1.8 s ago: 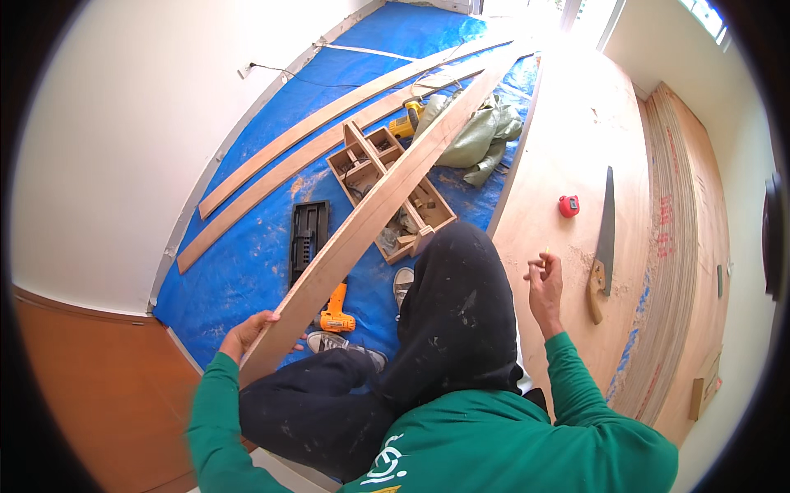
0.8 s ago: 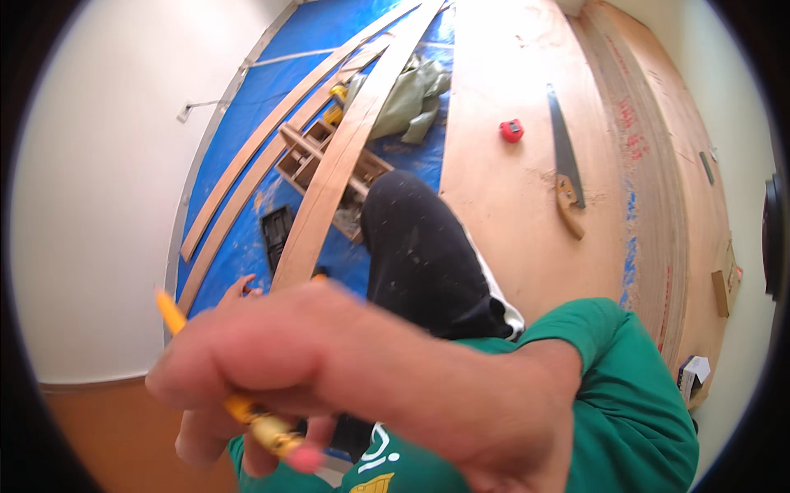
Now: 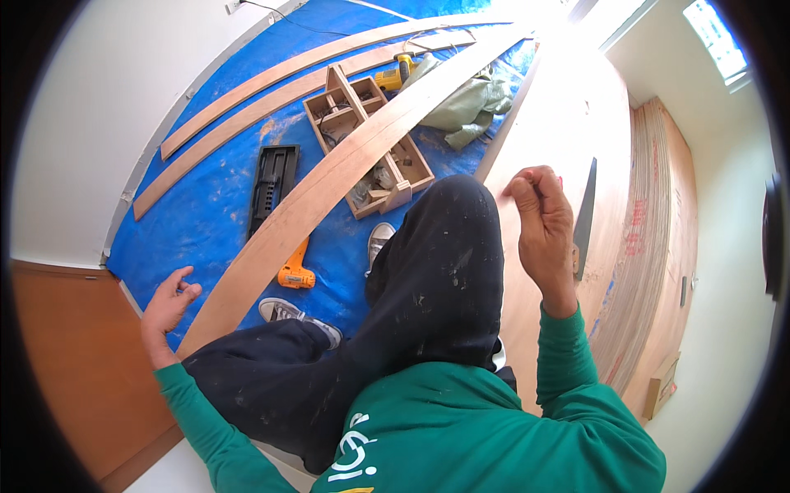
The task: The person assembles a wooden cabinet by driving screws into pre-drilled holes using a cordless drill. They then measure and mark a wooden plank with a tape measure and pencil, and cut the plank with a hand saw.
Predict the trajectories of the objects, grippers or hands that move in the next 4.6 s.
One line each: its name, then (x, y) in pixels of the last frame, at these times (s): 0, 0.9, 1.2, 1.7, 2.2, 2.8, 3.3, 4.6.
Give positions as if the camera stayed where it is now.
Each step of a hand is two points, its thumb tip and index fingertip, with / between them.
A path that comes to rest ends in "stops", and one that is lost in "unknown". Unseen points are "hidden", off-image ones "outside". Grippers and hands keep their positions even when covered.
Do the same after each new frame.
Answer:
red tape measure: (551, 186) (551, 186) (551, 186) (551, 186) (470, 196) (337, 219) (256, 265) (253, 263)
left hand: (198, 286)/(190, 267) (197, 275)/(192, 256) (185, 280)/(178, 260) (195, 395)/(195, 378) (225, 326)/(194, 296) (282, 223)/(310, 205) (230, 264)/(255, 246) (239, 271)/(244, 267)
right hand: (511, 180)/(508, 185) outside (452, 322)/(419, 229) (559, 178)/(578, 166) (542, 172)/(546, 170) (313, 264)/(278, 203) (268, 284)/(250, 245) (238, 288)/(262, 267)

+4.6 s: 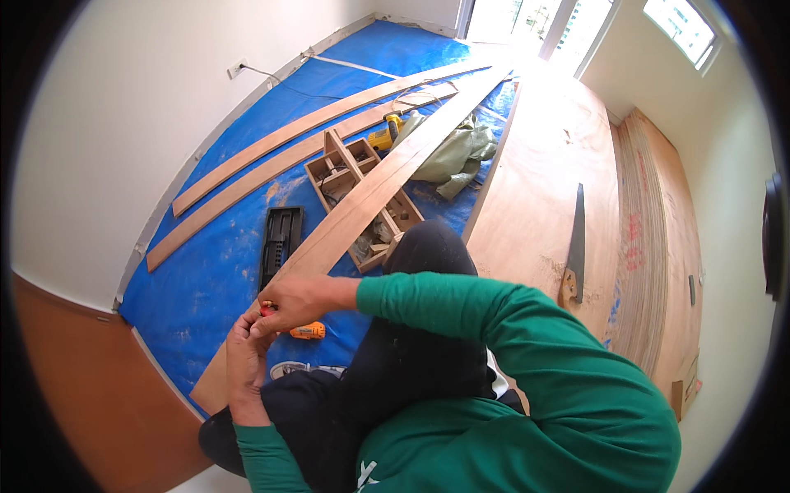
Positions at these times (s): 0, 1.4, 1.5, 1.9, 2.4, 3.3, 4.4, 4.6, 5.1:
long wooden plank: (360, 207) (360, 207) (360, 207) (320, 254) (300, 247) (291, 279) (291, 301) (306, 287) (306, 287)
red tape measure: (268, 309) (304, 264) (304, 262) (299, 241) (294, 212) (302, 233) (286, 289) (313, 259) (328, 242)
left hand: (255, 316)/(260, 313) (200, 399)/(200, 399) (199, 397)/(196, 398) (228, 358)/(201, 334) (225, 354)/(221, 324) (173, 405)/(186, 411) (184, 476)/(185, 474) (196, 409)/(178, 391) (327, 264)/(323, 260)
right hand: (255, 329)/(276, 313) (304, 264)/(308, 252) (302, 267)/(304, 256) (292, 242)/(295, 238) (284, 206)/(289, 213) (298, 235)/(312, 230) (315, 269)/(334, 257) (316, 262)/(333, 246) (329, 251)/(348, 227)

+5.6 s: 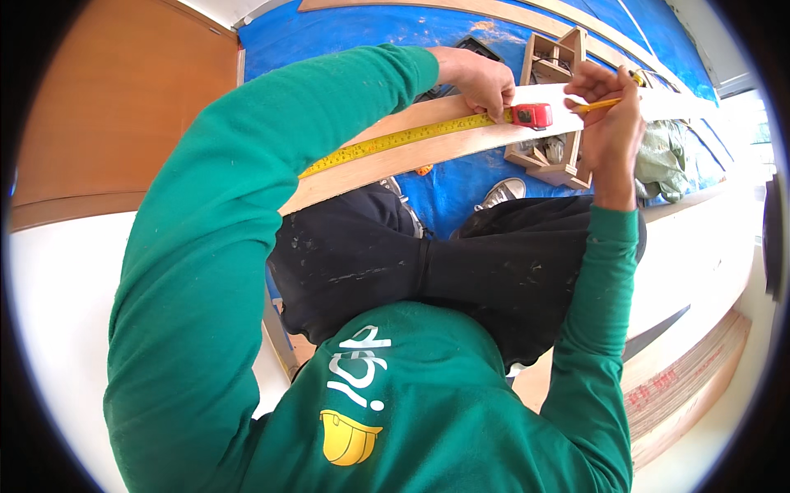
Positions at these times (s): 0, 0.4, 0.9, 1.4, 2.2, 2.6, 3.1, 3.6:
yellow pencil: (597, 105) (577, 102) hidden hidden (565, 127) (514, 133) stops
red tape measure: (531, 116) (531, 116) (515, 109) (556, 97) (523, 114) (540, 116) stops
left hand: (497, 124)/(492, 116) (498, 122)/(493, 112) (490, 123)/(481, 90) (397, 138)/(396, 106) (500, 120)/(506, 108) (505, 118)/(509, 106) (510, 119)/(513, 109) (511, 122)/(513, 110)
right hand: (615, 66)/(573, 66) (543, 77)/(555, 69) (507, 126)/(524, 98) (550, 109)/(561, 89) (561, 103)/(525, 94) (490, 129)/(487, 125) stops

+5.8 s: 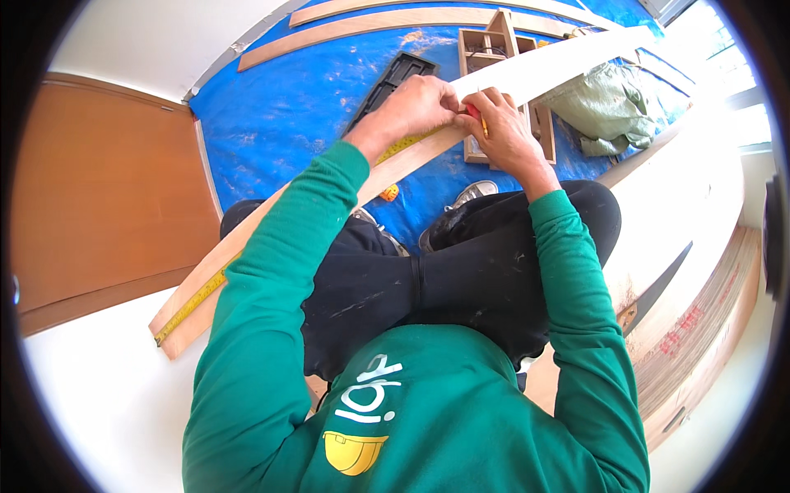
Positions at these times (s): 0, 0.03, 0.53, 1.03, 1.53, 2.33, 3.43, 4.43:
yellow pencil: (483, 124) (482, 125) (450, 127) (407, 115) (448, 105) hidden (491, 75) (461, 111)
red tape measure: (472, 113) (472, 115) (443, 113) (403, 104) (447, 95) (457, 76) (469, 85) (474, 91)
left hand: (454, 119)/(449, 108) (449, 123)/(444, 111) (239, 246)/(236, 244) (220, 242)/(217, 245) (249, 223)/(249, 220) (260, 205)/(261, 202) (432, 105)/(434, 88) (437, 94)/(440, 88)
right hand: (461, 112)/(468, 101) (462, 113)/(468, 103) (439, 110)/(447, 106) (406, 105)/(411, 96) (447, 93)/(455, 87) (457, 73)/(463, 73) (469, 58)/(473, 48) (441, 109)/(440, 107)

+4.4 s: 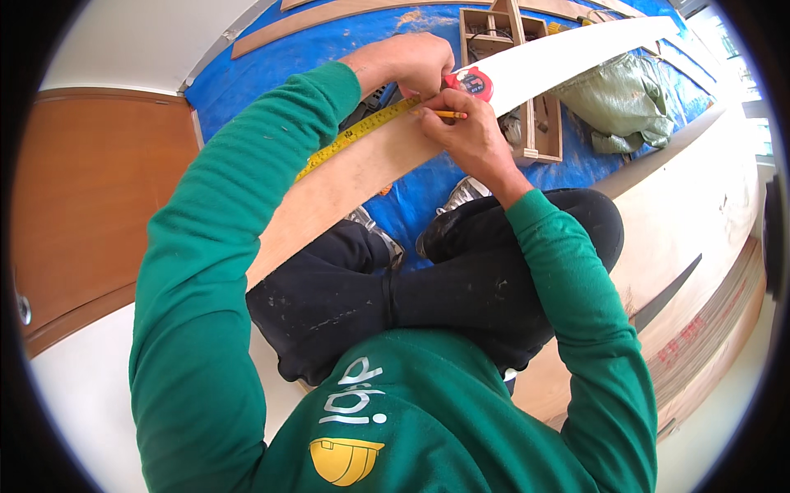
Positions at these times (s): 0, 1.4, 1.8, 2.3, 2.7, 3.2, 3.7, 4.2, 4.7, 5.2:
long wooden plank: (407, 138) (407, 138) (407, 138) (407, 138) (407, 138) (419, 121) (371, 106) (383, 100) stops
yellow pencil: (448, 115) (444, 112) (471, 94) (372, 101) (606, 186) hidden hidden hidden hidden hidden
red tape measure: (470, 85) (470, 84) (445, 76) (369, 143) (581, 273) (582, 358) stops
hand saw with wooden handle: (658, 299) (658, 299) (658, 299) (658, 299) (658, 299) (658, 299) (649, 325) (720, 332) (340, 198) (353, 166)
left hand: (425, 93)/(429, 85) (424, 93)/(425, 84) (428, 90)/(429, 82) (300, 183)/(300, 171) (500, 226)/(539, 212) (355, 200)/(352, 110) (292, 197)/(283, 103) (294, 110)/(277, 82) (289, 93)/(261, 76) (315, 108)/(294, 75)
right hand: (425, 113)/(426, 110) (422, 114)/(423, 111) (443, 84)/(438, 73) (358, 171)/(377, 132) (509, 237)/(575, 216) (572, 339)/(595, 344) (609, 320)/(621, 327) (687, 360)/(678, 347) (416, 222)/(401, 233) (406, 197)/(397, 200)

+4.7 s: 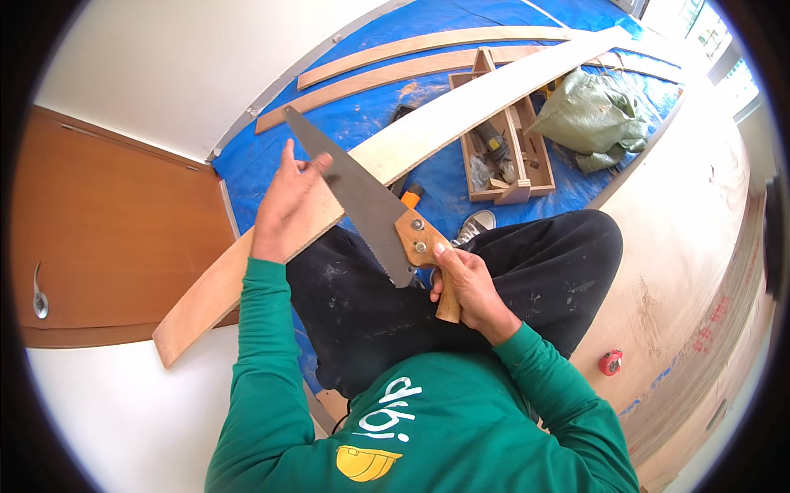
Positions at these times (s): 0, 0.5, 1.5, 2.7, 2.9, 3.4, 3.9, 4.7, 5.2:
yellow pencil: hidden hidden hidden hidden (445, 198) (362, 149) hidden hidden hidden
hand saw with wooden handle: (377, 216) (381, 206) (375, 206) (378, 210) (371, 216) (376, 210) (381, 209) (377, 204) (623, 245)
left hand: (324, 151)/(296, 140) (345, 165)/(324, 140) (339, 169)/(326, 143) (351, 176)/(328, 145) (353, 177)/(329, 146) (359, 176)/(334, 143) (360, 171)/(335, 140) (327, 134)/(304, 105) (631, 183)/(615, 97)
right hand: (436, 242)/(425, 258) (426, 224)/(418, 232) (421, 234)/(414, 244) (420, 237)/(415, 244) (445, 224)/(440, 205) (372, 154)/(375, 153) (412, 173)/(416, 172) (602, 302)/(614, 299) (593, 316)/(624, 284)

